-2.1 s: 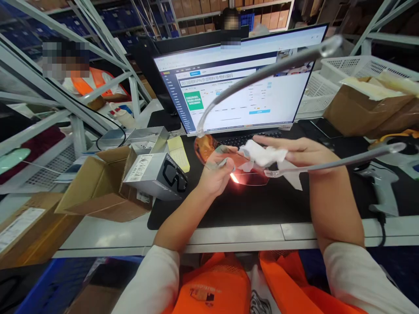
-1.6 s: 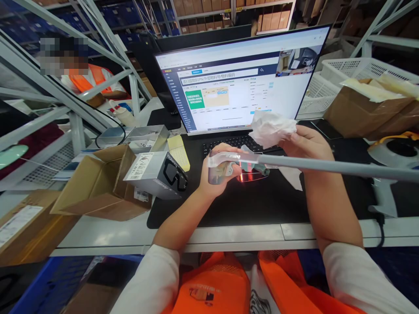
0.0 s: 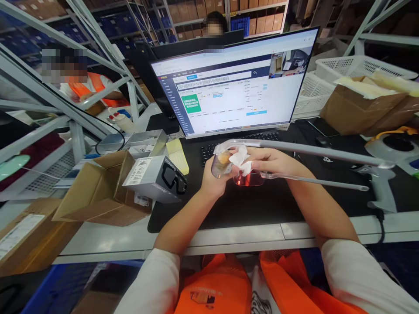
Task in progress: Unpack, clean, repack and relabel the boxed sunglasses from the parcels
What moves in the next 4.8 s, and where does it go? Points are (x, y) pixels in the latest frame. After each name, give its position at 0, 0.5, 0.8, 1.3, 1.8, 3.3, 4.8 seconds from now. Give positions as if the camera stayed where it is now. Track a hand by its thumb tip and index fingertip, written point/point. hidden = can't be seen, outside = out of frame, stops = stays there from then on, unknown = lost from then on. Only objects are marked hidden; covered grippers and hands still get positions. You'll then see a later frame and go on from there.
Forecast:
mirrored sunglasses with grey arms: (238, 164) (223, 157) (220, 162) (216, 150) (217, 157) hidden (206, 137)
crumpled white cleaning tissue: (241, 160) (295, 110) (320, 130) (238, 142) (229, 157) (275, 129) (357, 110)
left hand: (237, 170)/(235, 154) (226, 161)/(216, 149) (223, 162)/(207, 153) (216, 155)/(207, 149) (219, 160)/(206, 153) unknown
right hand: (251, 168)/(239, 169) (302, 118)/(282, 123) (253, 169)/(243, 154) (234, 163)/(226, 151) (231, 175)/(218, 167) (296, 125)/(288, 119) (389, 132)/(384, 118)

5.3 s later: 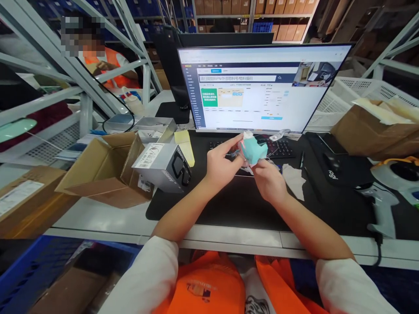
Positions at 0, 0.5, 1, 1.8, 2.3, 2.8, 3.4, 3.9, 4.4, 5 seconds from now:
mirrored sunglasses with grey arms: (252, 150) (253, 149) (254, 151) (255, 151) (220, 128) (239, 153) (240, 155) (250, 151) (253, 152) (215, 130)
crumpled white cleaning tissue: (251, 145) (250, 149) (250, 153) (257, 145) (290, 136) (359, 120) (349, 122) (254, 154) (251, 153) (318, 135)
left hand: (242, 152)/(244, 137) (238, 151)/(246, 133) (240, 154)/(247, 138) (238, 151)/(247, 137) (222, 133)/(216, 123) (239, 147)/(249, 138) (241, 149)/(249, 140) (238, 147)/(237, 137) (237, 150)/(243, 140) (221, 129)/(212, 121)
right hand: (253, 167)/(248, 164) (258, 179)/(250, 162) (244, 174)/(240, 158) (262, 159)/(259, 144) (304, 138)/(293, 136) (370, 131)/(359, 131) (362, 132)/(357, 129) (256, 157)/(250, 157) (247, 165)/(246, 165) (331, 138)/(323, 134)

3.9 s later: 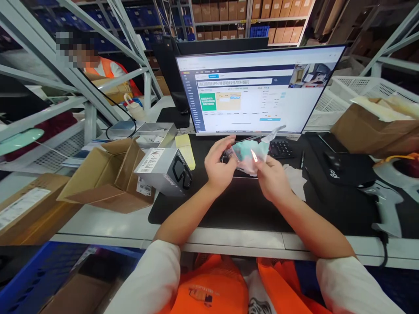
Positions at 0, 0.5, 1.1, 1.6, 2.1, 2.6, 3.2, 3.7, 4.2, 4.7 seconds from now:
mirrored sunglasses with grey arms: (249, 153) (251, 154) (213, 134) (210, 130) (199, 129) (228, 140) (212, 138) (208, 138) (236, 149) (241, 149)
crumpled white cleaning tissue: (252, 155) (246, 156) (355, 134) outside (408, 163) (411, 170) stops
left hand: (236, 149)/(235, 139) (236, 152)/(241, 142) (219, 132)/(211, 124) (219, 123)/(212, 125) (208, 126)/(209, 128) (228, 141)/(222, 134) (212, 136)/(207, 132) (211, 133)/(208, 132) (242, 153)/(237, 143) (242, 152)/(235, 144)
right hand: (254, 158)/(248, 158) (245, 167)/(245, 167) (328, 137)/(320, 134) outside (393, 156)/(410, 162) (283, 156)/(281, 141) (234, 165)/(233, 166) (248, 152)/(245, 150) (265, 153)/(259, 155) (281, 144)/(272, 137)

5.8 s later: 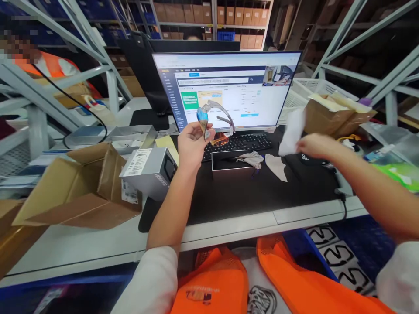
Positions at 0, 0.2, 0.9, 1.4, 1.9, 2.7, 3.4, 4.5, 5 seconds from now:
mirrored sunglasses with grey arms: (211, 124) (219, 129) (228, 134) (236, 138) (237, 142) (256, 175) (256, 138) (239, 147) (237, 150)
translucent white protective sleeve: (275, 141) (284, 150) (255, 153) (252, 151) (255, 150) (256, 164) (254, 147) (238, 156) (234, 162)
left hand: (217, 130)/(206, 125) (226, 135)/(215, 129) (232, 138)/(226, 137) (244, 144)/(234, 133) (241, 148)/(232, 137) (250, 169)/(255, 158) (239, 151)/(240, 150) (226, 152)/(226, 155) (224, 155)/(225, 159)

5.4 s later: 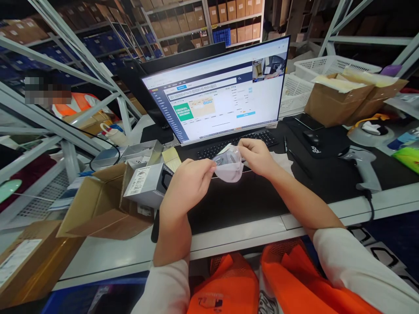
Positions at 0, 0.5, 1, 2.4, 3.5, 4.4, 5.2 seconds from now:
translucent white protective sleeve: (228, 166) (229, 169) (228, 180) (261, 164) (261, 148) (247, 152) (238, 154)
grey drawstring pouch with blue cord: hidden hidden (256, 158) (237, 160) (224, 183) (233, 176) (219, 170)
left hand: (213, 167)/(213, 175) (211, 166)/(210, 175) (223, 162)/(226, 163) (221, 143)/(231, 144) (231, 181)/(235, 164) (225, 169)/(232, 153) (223, 170)/(223, 144)
right hand: (236, 150)/(245, 157) (236, 148)/(245, 156) (220, 186)/(217, 176) (251, 157)/(248, 170) (308, 121)/(261, 117) (271, 150)/(249, 151) (248, 148)/(231, 152)

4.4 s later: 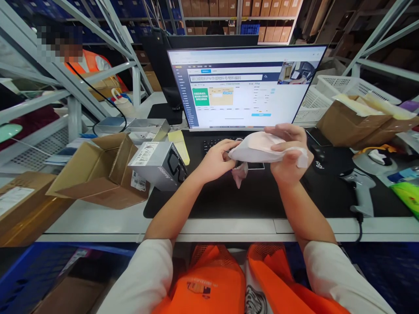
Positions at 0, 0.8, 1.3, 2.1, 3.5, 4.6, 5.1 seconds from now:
translucent white protective sleeve: (265, 148) (250, 150) (250, 150) (253, 154) hidden hidden hidden
grey drawstring pouch with blue cord: (239, 171) (227, 162) (224, 164) (240, 156) (245, 163) (214, 179) (282, 146)
left hand: (233, 161)/(244, 148) (232, 162)/(238, 137) (222, 150)/(231, 137) (228, 155)/(242, 144) (231, 157)/(237, 157) (227, 152)/(222, 169) (236, 161)/(230, 162)
right hand: (293, 151)/(266, 148) (263, 145)/(244, 147) (259, 140)/(250, 145) (248, 146)/(250, 158) (254, 153)/(253, 159) (226, 178)/(223, 170) (289, 129)/(296, 132)

